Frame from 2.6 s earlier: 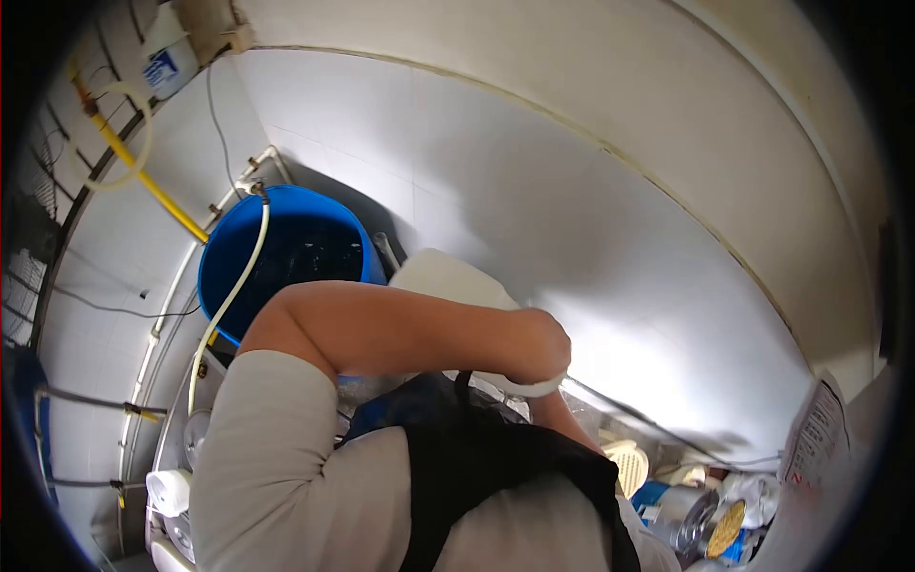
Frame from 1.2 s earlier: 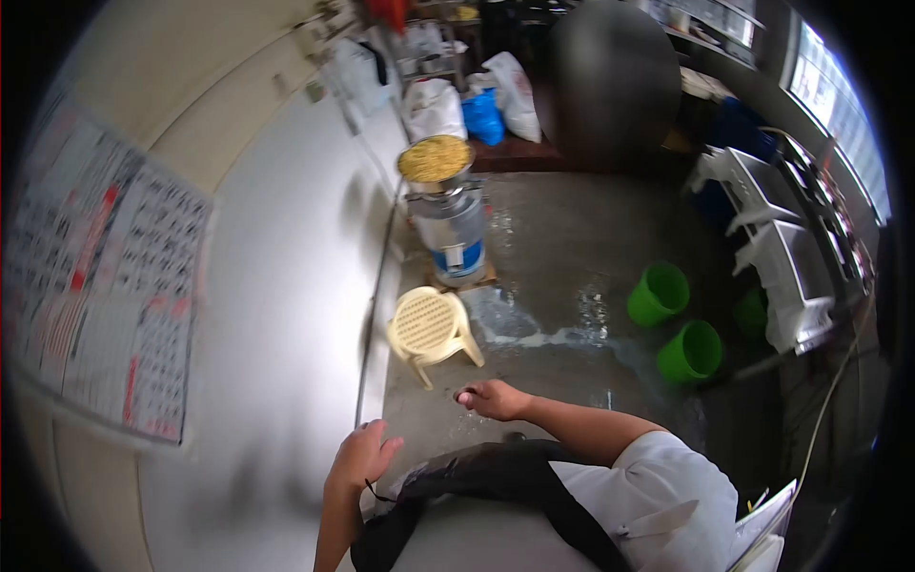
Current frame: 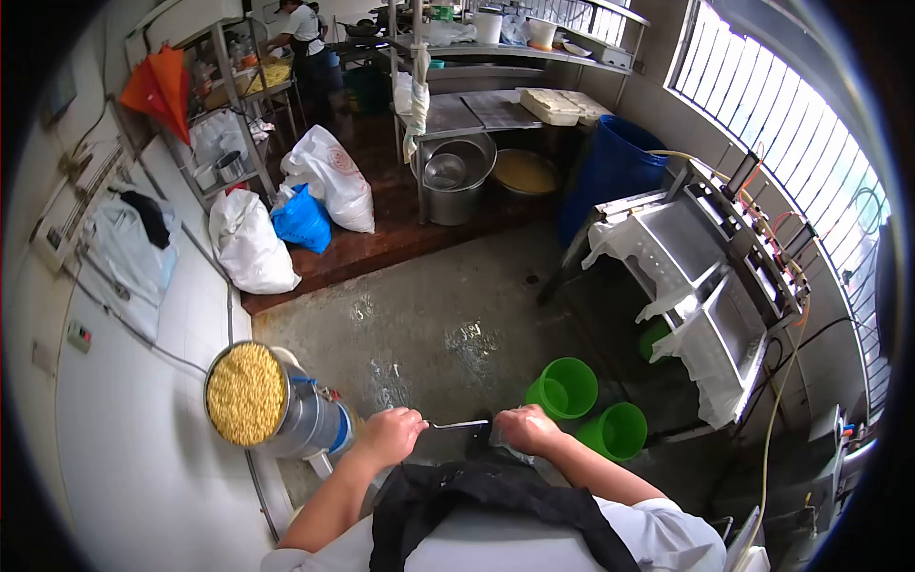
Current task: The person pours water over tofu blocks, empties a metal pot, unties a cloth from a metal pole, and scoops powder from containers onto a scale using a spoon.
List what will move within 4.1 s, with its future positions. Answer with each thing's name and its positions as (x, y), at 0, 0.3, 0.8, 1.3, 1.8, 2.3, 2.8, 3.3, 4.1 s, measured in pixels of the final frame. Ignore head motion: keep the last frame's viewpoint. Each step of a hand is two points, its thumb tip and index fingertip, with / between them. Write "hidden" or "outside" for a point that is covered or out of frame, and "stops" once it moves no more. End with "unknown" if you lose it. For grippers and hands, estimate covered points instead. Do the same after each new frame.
metal spoon: (455, 425) (465, 300) (465, 224) (476, 117) (481, 121) (484, 125) (487, 128) (437, 105) (436, 76)
knotted white cloth: (417, 103) (417, 103) (417, 103) (417, 103) (417, 103) (417, 103) (417, 100) (418, 89) (421, 76)
left hand: (424, 421)/(416, 421) (444, 295)/(434, 298) (450, 213)/(443, 214) (401, 191)/(392, 193) (416, 162)/(407, 165) (420, 159)/(411, 163) (426, 110)/(416, 103) (419, 100)/(416, 101) (424, 66)/(425, 69)
right hand: (504, 427)/(503, 418) (517, 326)/(517, 314) (485, 232)/(483, 231) (492, 121)/(488, 119) (514, 32)/(515, 32) (509, 167)/(513, 170) (485, 134)/(482, 138) (445, 107)/(443, 109) (440, 79)/(437, 77)

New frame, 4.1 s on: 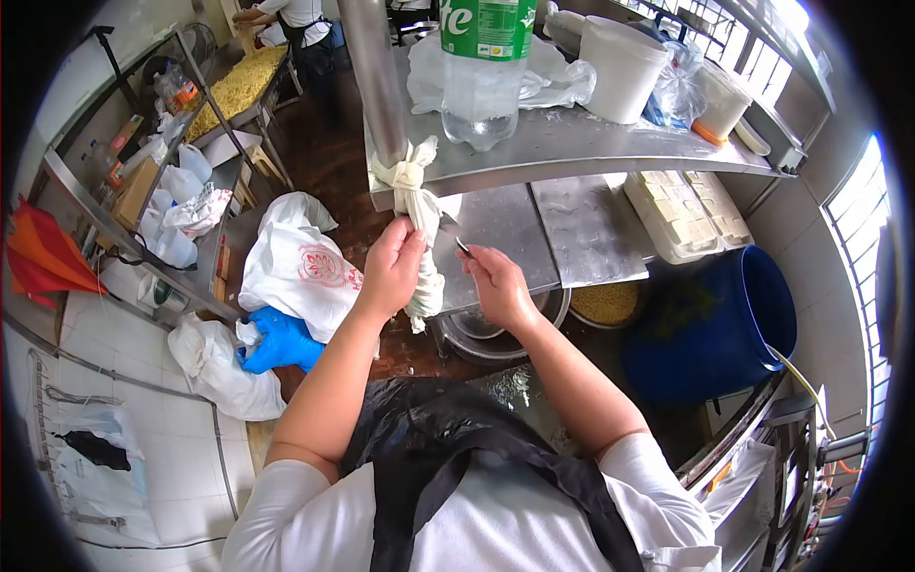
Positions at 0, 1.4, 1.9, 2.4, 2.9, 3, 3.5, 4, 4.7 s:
metal spoon: (462, 245) (436, 246) (440, 247) (440, 250) (441, 254) (441, 255) (441, 259) (432, 263) (550, 367)
left hand: (420, 230)/(424, 233) (432, 238)/(439, 228) (412, 230)/(427, 227) (422, 245)/(427, 222) (406, 234)/(427, 231) (413, 234)/(433, 241) (431, 250)/(436, 233) (410, 241)/(429, 231) (460, 334)/(462, 339)
right hand: (471, 259)/(463, 246) (449, 258)/(442, 248) (448, 245)/(438, 239) (459, 255)/(453, 248) (467, 246)/(463, 228) (444, 265)/(436, 237) (459, 271)/(448, 250) (444, 271)/(439, 248) (557, 387)/(552, 384)

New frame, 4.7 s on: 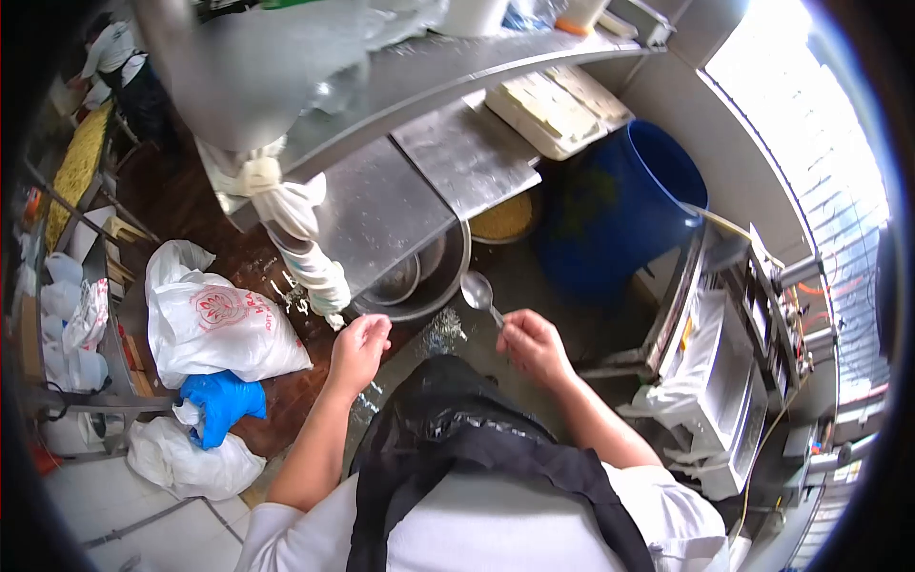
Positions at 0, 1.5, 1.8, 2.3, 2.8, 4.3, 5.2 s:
metal spoon: (490, 307) (595, 190) (579, 157) (563, 108) (593, 95) outside outside
crumpled translucent plastic bag: (365, 12) (365, 12) (365, 12) outside (302, 10) outside outside
white plastic powder bucket: (472, 14) (472, 14) (472, 14) (472, 14) (472, 14) outside outside
left hand: (385, 316)/(388, 319) (587, 208)/(584, 215) (573, 182)/(569, 191) (449, 5)/outside (348, 29)/(336, 26) outside outside
right hand: (506, 325)/(500, 324) (596, 193)/(580, 191) (577, 170)/(564, 170) (576, 128)/(565, 122) (609, 119)/(604, 107) outside outside

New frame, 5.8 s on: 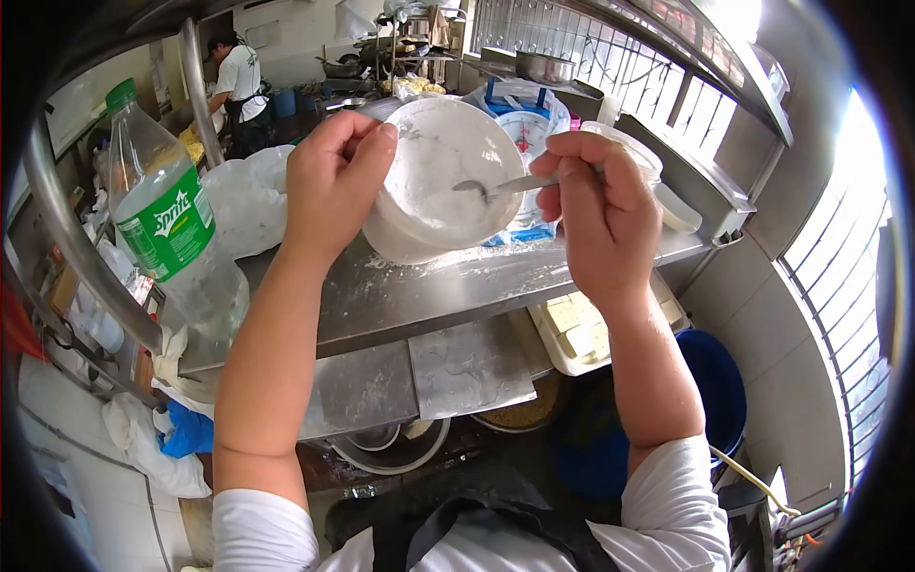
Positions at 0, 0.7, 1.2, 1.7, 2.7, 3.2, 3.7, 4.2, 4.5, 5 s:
metal spoon: (512, 186) (516, 139) (483, 117) (440, 140) (497, 177) (523, 163) (520, 167) (614, 66) (592, 58) (538, 118)
white plastic powder bucket: (437, 180) (432, 179) (427, 181) (420, 184) (423, 182) (417, 183) (418, 182) stops
left hand: (388, 130)/(385, 138) (379, 122)/(376, 140) (372, 123)/(373, 139) (373, 121)/(370, 141) (367, 120)/(367, 140) (361, 116)/(363, 140) (362, 118)/(357, 145) (357, 118)/(359, 139) (358, 117)/(357, 139) (363, 122)/(363, 142)
right hand: (566, 172)/(555, 147) (563, 132)/(547, 108) (512, 102)/(493, 83) (485, 128)/(468, 117) (549, 145)/(532, 130) (584, 155)/(576, 139) (582, 158)/(574, 141) (664, 63)/(654, 49) (630, 45)/(613, 35) (636, 113)/(617, 94)

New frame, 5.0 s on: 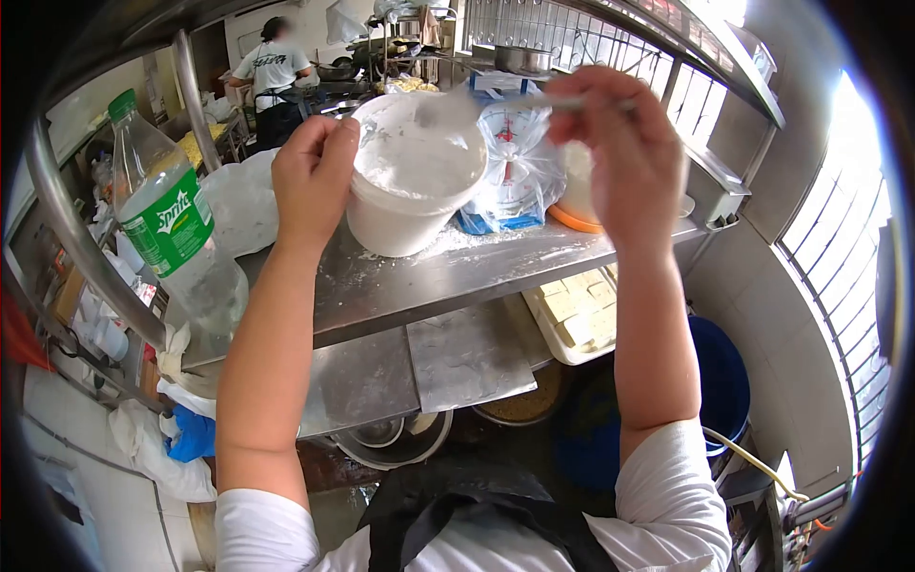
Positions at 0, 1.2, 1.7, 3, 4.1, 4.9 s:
metal spoon: (508, 104) (501, 169) (575, 79) (632, 142) (634, 147) (640, 151)
right hand: (603, 92)/(582, 76) (573, 162)/(561, 144) (631, 72)/(616, 58) (652, 130)/(641, 126) (679, 159)/(673, 146) (659, 141)/(650, 131)

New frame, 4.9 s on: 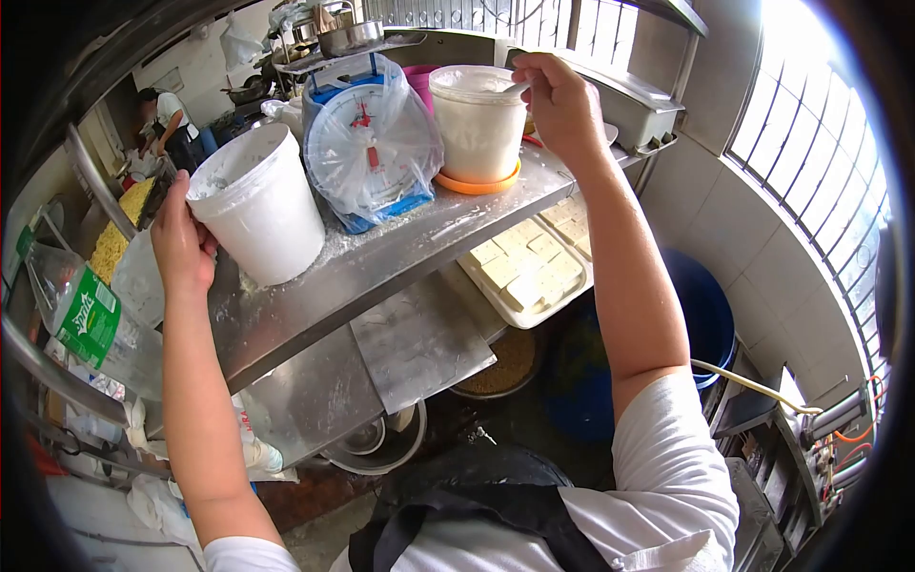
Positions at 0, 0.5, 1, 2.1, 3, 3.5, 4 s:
metal spoon: (515, 89) (524, 106) (535, 89) (538, 119) (489, 108) (565, 107) (557, 122)
translucent powder tub: (478, 124) (478, 124) (491, 112) (481, 110) (484, 105) (493, 111) (492, 112)
left hand: (182, 170)/(195, 188) (438, 120)/(436, 79) (493, 139)/(483, 134) (499, 141)/(483, 141) (504, 155)/(496, 150) (498, 155)/(491, 148) (505, 155)/(499, 150)
right hand: (535, 70)/(522, 62) (548, 89)/(537, 84) (560, 71)/(550, 58) (561, 100)/(552, 87) (518, 94)/(506, 89) (602, 96)/(594, 81) (607, 110)/(597, 100)

